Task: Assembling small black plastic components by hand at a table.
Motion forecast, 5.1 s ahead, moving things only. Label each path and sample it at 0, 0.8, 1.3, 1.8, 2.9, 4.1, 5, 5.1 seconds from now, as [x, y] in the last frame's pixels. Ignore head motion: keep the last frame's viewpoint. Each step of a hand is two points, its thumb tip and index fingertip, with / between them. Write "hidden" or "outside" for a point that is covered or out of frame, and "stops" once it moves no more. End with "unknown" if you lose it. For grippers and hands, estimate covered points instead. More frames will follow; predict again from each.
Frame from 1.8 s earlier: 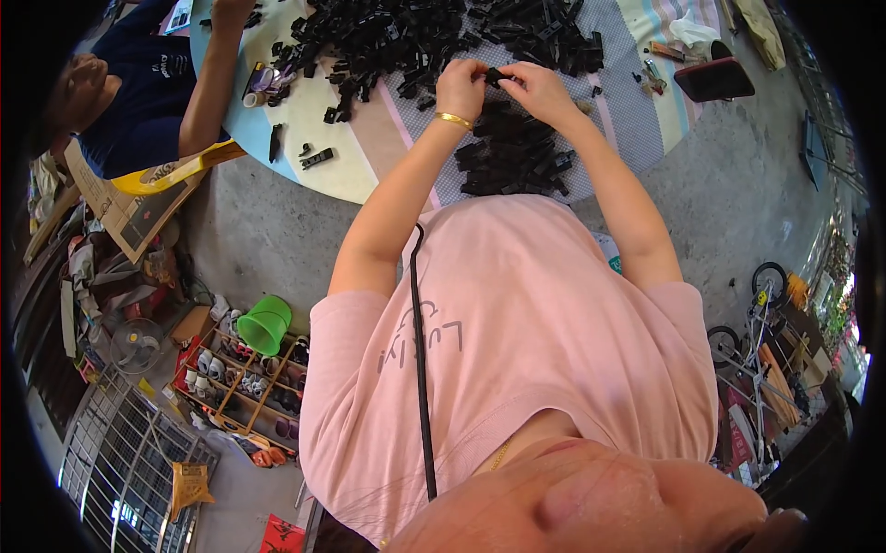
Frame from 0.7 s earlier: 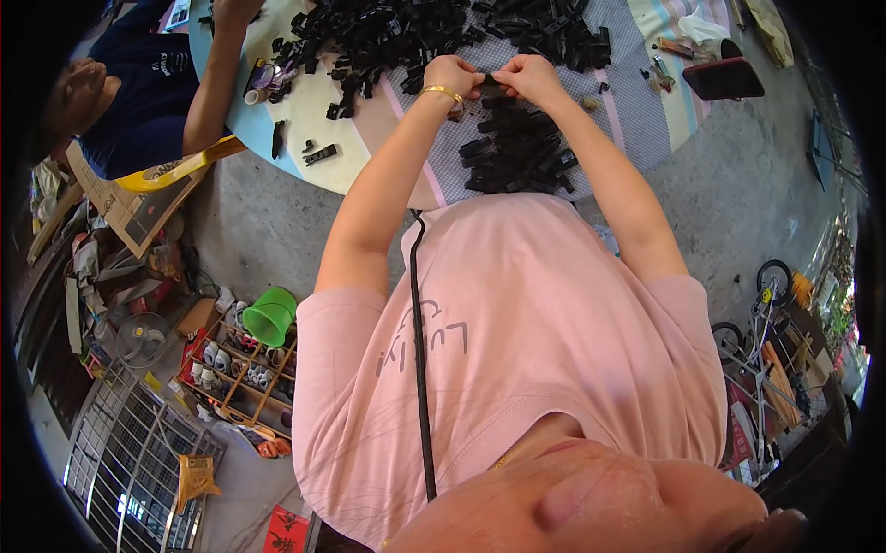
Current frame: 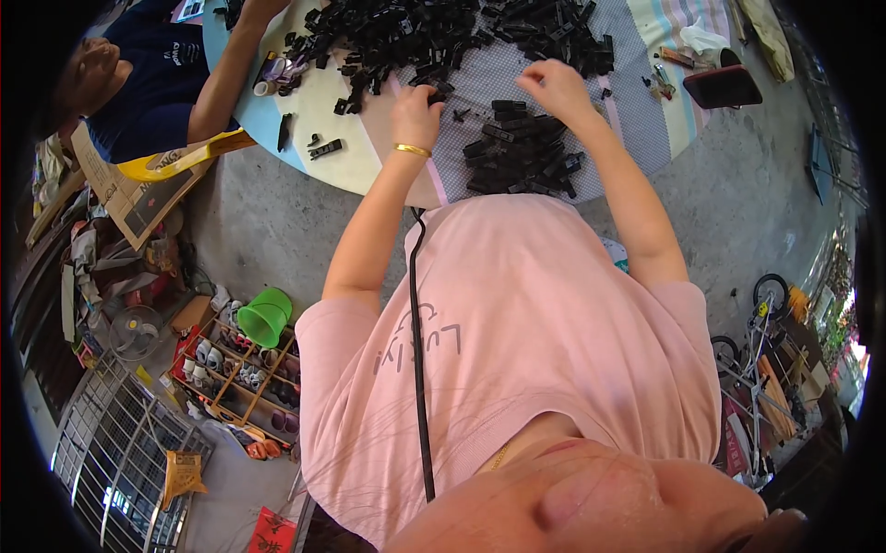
long black plastic housing: hidden [532, 80] [508, 75] [503, 81] [522, 151] hidden hidden hidden
small black plastic clip: [436, 97] [511, 83] [493, 73] [490, 81] hidden hidden hidden hidden
left hand: [439, 100]/[431, 94] [499, 77]/[502, 78] [493, 84]/[489, 77] [484, 80]/[477, 85] [438, 96]/[430, 86] [501, 83]/[493, 89] stops
right hand: [520, 83]/[527, 76] [528, 83]/[527, 71] [507, 79]/[507, 72] [499, 85]/[499, 75] [530, 148]/[531, 142] [511, 83]/[512, 80] [509, 86]/[514, 88] [509, 87]/[515, 89]

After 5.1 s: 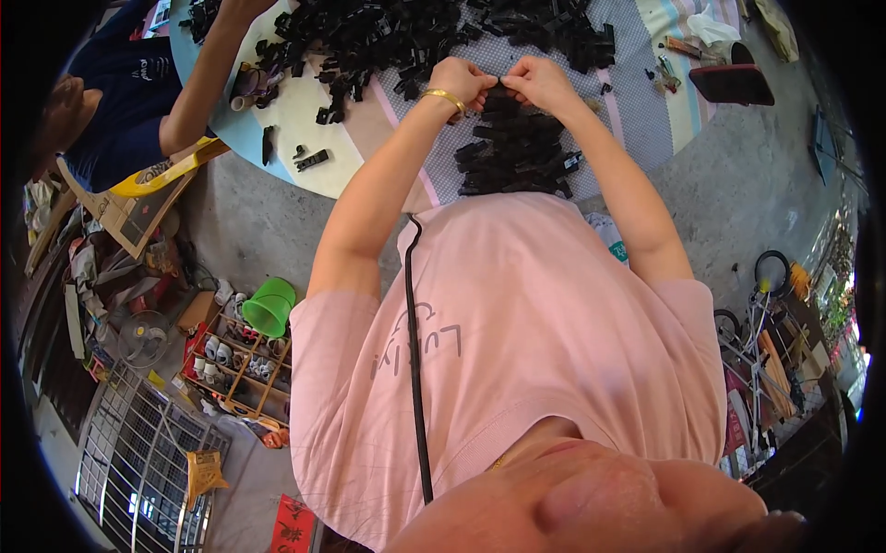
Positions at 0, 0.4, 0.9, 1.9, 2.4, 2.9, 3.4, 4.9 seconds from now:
long black plastic housing: [501, 82] [527, 133] hidden hidden hidden hidden hidden hidden
long black plastic housing: hidden hidden [551, 44] [530, 74] [503, 77] [497, 75] [498, 74] hidden
left hand: [493, 80]/[483, 87] [468, 88]/[461, 85] [447, 73]/[442, 69] [479, 93]/[486, 85] [491, 94]/[493, 89] [487, 78]/[474, 81] [491, 82]/[482, 89] [444, 81]/[434, 71]
right hand: [500, 80]/[506, 80] [521, 126]/[521, 127] [544, 55]/[549, 41] [533, 79]/[536, 69] [504, 77]/[502, 68] [500, 77]/[504, 70] [500, 71]/[509, 68] [498, 61]/[495, 37]

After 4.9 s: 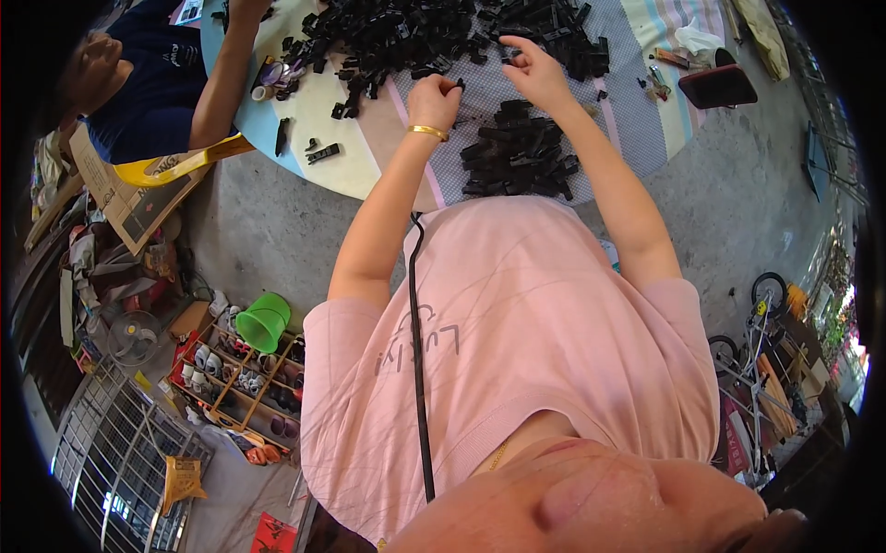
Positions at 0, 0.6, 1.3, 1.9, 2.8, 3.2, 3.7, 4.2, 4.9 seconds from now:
long black plastic housing: [505, 54] [504, 74] [490, 83] [496, 87] hidden hidden hidden hidden hidden
small black plastic clip: [460, 84] [486, 81] hidden hidden hidden hidden hidden hidden hidden
long black plastic housing: [527, 53] [527, 53] [527, 53] [527, 53] [519, 56] [490, 84] [490, 83] [491, 82] [526, 156]
small black plastic clip: hidden hidden [477, 60] [477, 60] [483, 83] [476, 91] [478, 86] hidden hidden
left hand: [452, 89]/[444, 79] [490, 87]/[482, 76] [483, 87]/[477, 95] [481, 88]/[478, 95] [483, 91]/[476, 97] [481, 99]/[470, 92] [475, 86]/[473, 75] [485, 86]/[480, 97] [423, 82]/[416, 74]
right hand: [503, 69]/[501, 48] [511, 75]/[507, 67] [491, 83]/[491, 75] [499, 84]/[507, 83] [516, 61]/[509, 44] [493, 81]/[489, 75] [491, 83]/[492, 75] [491, 76]/[496, 78] [527, 155]/[529, 153]

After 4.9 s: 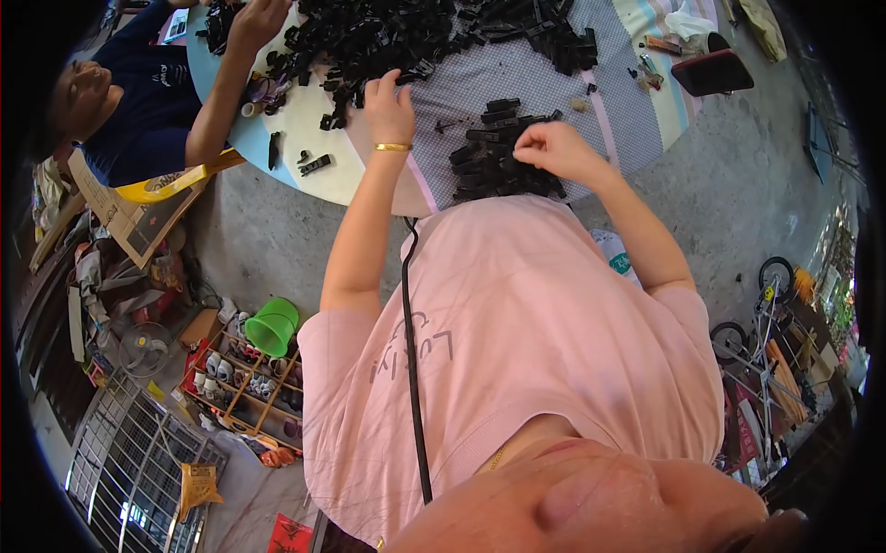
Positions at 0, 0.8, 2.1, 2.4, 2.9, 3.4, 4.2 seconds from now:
long black plastic housing: hidden [551, 63] [485, 85] [482, 87] [494, 109] hidden hidden
small black plastic clip: hidden [437, 90] [477, 87] hidden hidden hidden hidden
long black plastic housing: hidden hidden hidden hidden hidden [564, 64] [527, 70]
small black plastic clip: hidden hidden hidden hidden hidden [456, 79] [480, 81]
left hand: [408, 87]/[400, 79] [431, 97]/[437, 84] [476, 90]/[471, 96] [475, 88]/[471, 96] [457, 98]/[449, 90] [449, 83]/[448, 78] [482, 91]/[473, 83]
right hand: [515, 155]/[519, 152] [548, 60]/[550, 46] [483, 85]/[485, 80] [480, 80]/[488, 81] [500, 104]/[504, 103] [558, 67]/[565, 64] [534, 76]/[528, 64]

